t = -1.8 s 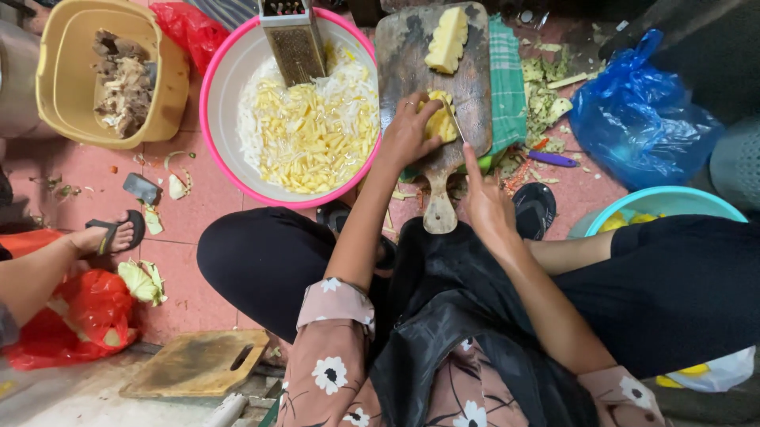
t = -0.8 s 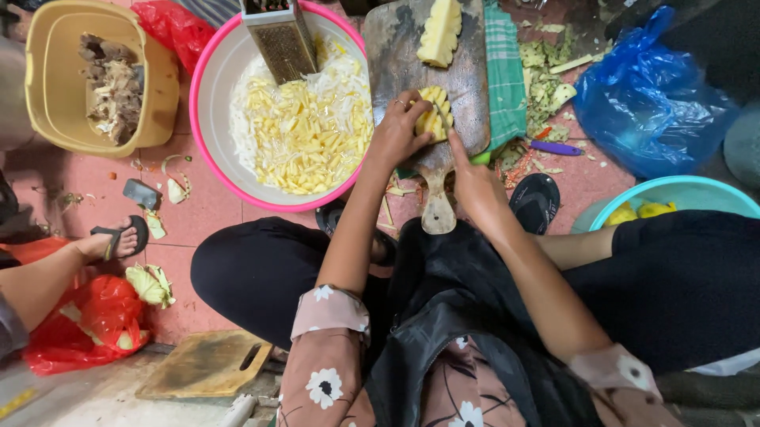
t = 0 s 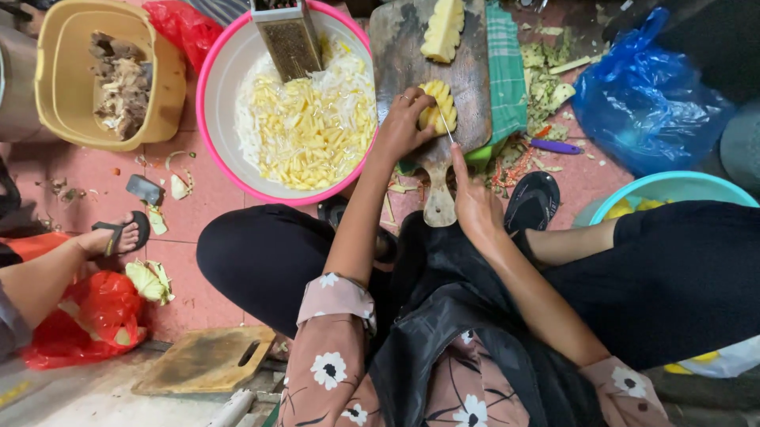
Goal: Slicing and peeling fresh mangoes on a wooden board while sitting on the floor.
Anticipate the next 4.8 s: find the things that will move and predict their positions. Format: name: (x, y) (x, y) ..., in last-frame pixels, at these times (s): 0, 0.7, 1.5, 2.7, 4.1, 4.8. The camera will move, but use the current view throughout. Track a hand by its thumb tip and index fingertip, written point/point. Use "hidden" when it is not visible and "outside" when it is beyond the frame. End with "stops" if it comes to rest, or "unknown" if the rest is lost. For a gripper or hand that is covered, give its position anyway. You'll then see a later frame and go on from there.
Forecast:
kitchen knife with yellow handle: (449, 133) (445, 119) (451, 149) (445, 131) (464, 161) (456, 152)
left hand: (432, 129)/(433, 105) (429, 127)/(433, 103) (428, 136)/(425, 115) (432, 112)/(421, 108) (433, 120)/(425, 112) (434, 118)/(432, 112)
right hand: (462, 184)/(457, 148) (456, 153)/(450, 116) (462, 187)/(459, 152) (455, 159)/(459, 158) (479, 197)/(482, 197) (466, 179)/(472, 183)

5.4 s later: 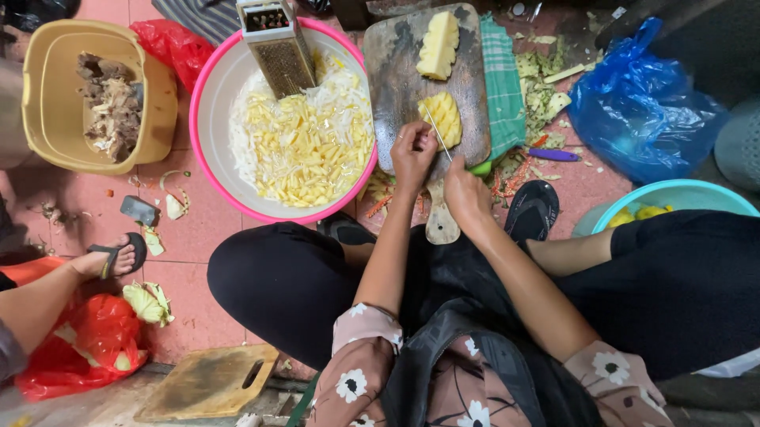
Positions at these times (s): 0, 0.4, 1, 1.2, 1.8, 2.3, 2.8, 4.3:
kitchen knife with yellow handle: (444, 145) (438, 128) (436, 129) (441, 122) (445, 131) (452, 139) (505, 117) (529, 100)
left hand: (434, 135)/(431, 130) (435, 137)/(432, 129) (430, 137)/(424, 132) (426, 136)/(421, 132) (434, 142)/(424, 131) (436, 142)/(424, 126) (407, 127)/(427, 120) (429, 128)/(437, 118)
right hand: (453, 172)/(457, 170) (451, 156)/(451, 152) (445, 152)/(452, 149) (449, 148)/(454, 152) (460, 164)/(461, 161) (460, 166)/(464, 170) (500, 144)/(504, 152) (517, 135)/(520, 144)

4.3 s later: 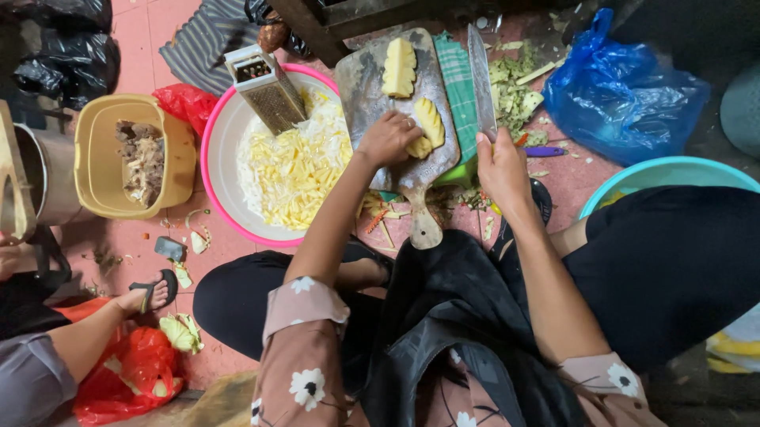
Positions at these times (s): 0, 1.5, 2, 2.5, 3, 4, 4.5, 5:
kitchen knife with yellow handle: (484, 104) (428, 150) (421, 156) (421, 157) (420, 162) (414, 161) (411, 156) (414, 161)
left hand: (410, 143)/(415, 133) (412, 152)/(398, 129) (410, 151)/(403, 133) (410, 150)/(404, 137) (408, 154)/(404, 140) (405, 154)/(399, 139) (404, 154)/(398, 140) (401, 159)/(394, 144)
right hand: (478, 138)/(485, 146) (449, 194)/(437, 162) (450, 205)/(432, 168) (445, 203)/(426, 164) (446, 208)/(427, 170) (444, 216)/(425, 171) (435, 197)/(417, 162) (442, 205)/(423, 169)

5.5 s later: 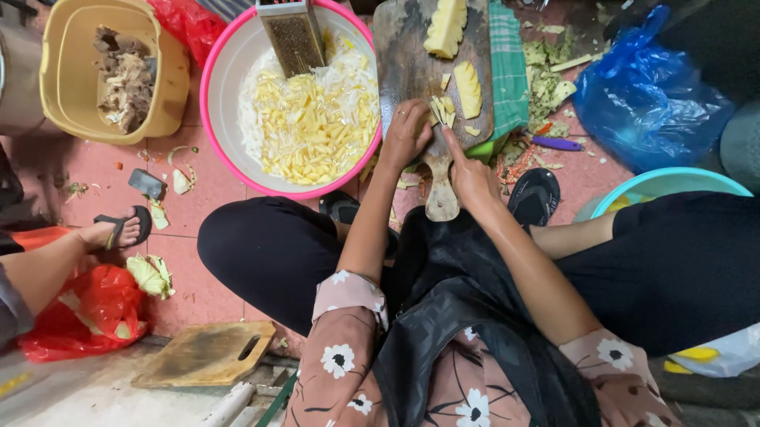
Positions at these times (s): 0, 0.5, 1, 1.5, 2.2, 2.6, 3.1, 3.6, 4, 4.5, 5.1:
kitchen knife with yellow handle: (443, 121) (448, 129) (435, 127) (449, 132) (435, 126) (447, 145) (429, 133) (435, 139) (425, 132) (432, 146) (425, 142)
left hand: (428, 122)/(429, 107) (426, 122)/(423, 108) (424, 124)/(425, 109) (423, 127)/(420, 111) (422, 128)/(421, 115) (421, 128)/(418, 115) (421, 132)/(420, 117) (417, 132)/(414, 120) (417, 130)/(416, 117) (415, 134)/(411, 123) (416, 133)/(412, 124)
right hand: (459, 167)/(444, 129) (465, 196)/(458, 142) (455, 169)/(440, 131) (469, 186)/(455, 147) (454, 165)/(442, 129) (468, 192)/(453, 156) (450, 169)/(436, 134) (461, 186)/(445, 152) (447, 162)/(435, 130) (457, 189)/(440, 155) (449, 179)/(433, 147)

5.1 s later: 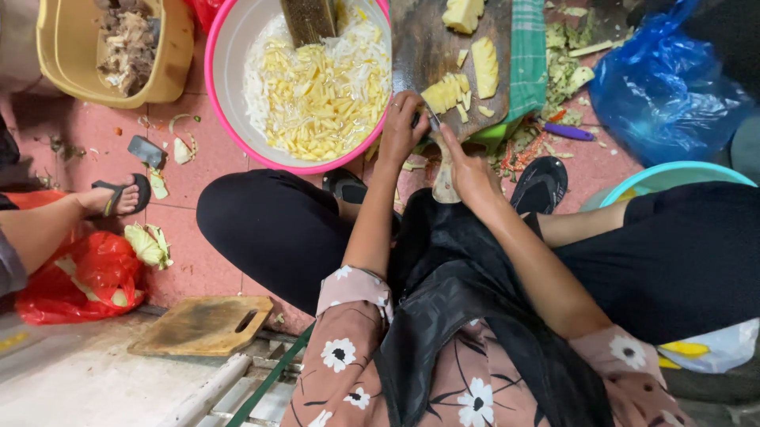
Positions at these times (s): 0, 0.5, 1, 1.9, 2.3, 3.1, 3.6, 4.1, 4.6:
kitchen knife with yellow handle: (436, 123) (486, 139) (525, 84) (449, 106) (384, 96) (599, 83) (543, 77) (478, 97) (471, 98)
peeled yellow pineapple piece: (444, 95) (451, 95) (465, 78) (429, 94) hidden hidden hidden hidden hidden
flat yellow pineapple slice: (484, 68) (484, 68) (484, 68) (484, 68) (484, 68) (483, 72) (454, 85) (446, 84) (445, 83)
left hand: (427, 113)/(424, 104) (460, 132)/(436, 89) (484, 102)/(473, 54) (343, 113)/(346, 97) (314, 146)/(312, 140) (486, 65)/(500, 56) (451, 101)/(446, 74) (439, 101)/(437, 73) (442, 97)/(442, 72)
right hand: (459, 164)/(444, 129) (494, 190)/(495, 151) (520, 123)/(528, 74) (436, 162)/(448, 116) (384, 118)/(386, 76) (575, 126)/(618, 84) (522, 130)/(545, 92) (488, 146)/(486, 110) (482, 146)/(478, 111)

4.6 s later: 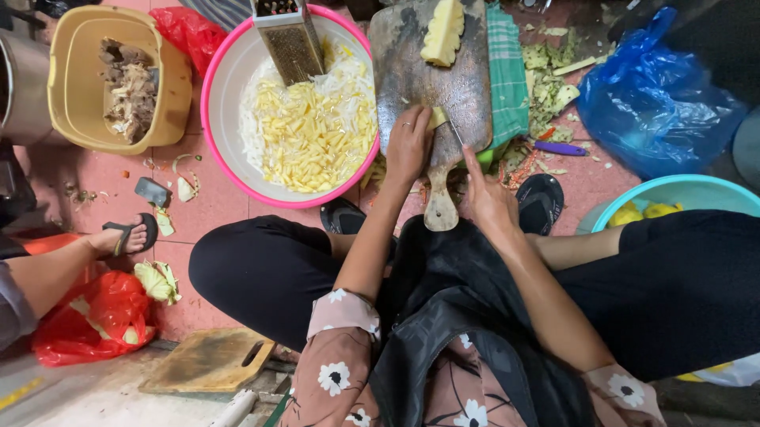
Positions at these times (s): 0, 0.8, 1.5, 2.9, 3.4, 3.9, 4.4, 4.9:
kitchen knife with yellow handle: (458, 135) (455, 138) (450, 144) (438, 137) (436, 143) (433, 142) (429, 144) (433, 150)
left hand: (431, 132)/(429, 109) (432, 121)/(428, 105) (427, 118)/(427, 107) (425, 126)/(422, 120) (416, 141)/(408, 123) (414, 139)/(408, 124) (409, 139)/(402, 125) (408, 139)/(399, 126)
right hand: (472, 181)/(466, 147) (475, 190)/(461, 150) (471, 194)/(461, 156) (459, 181)/(445, 146) (460, 194)/(444, 157) (454, 187)/(439, 151) (454, 191)/(437, 156) (456, 199)/(442, 166)

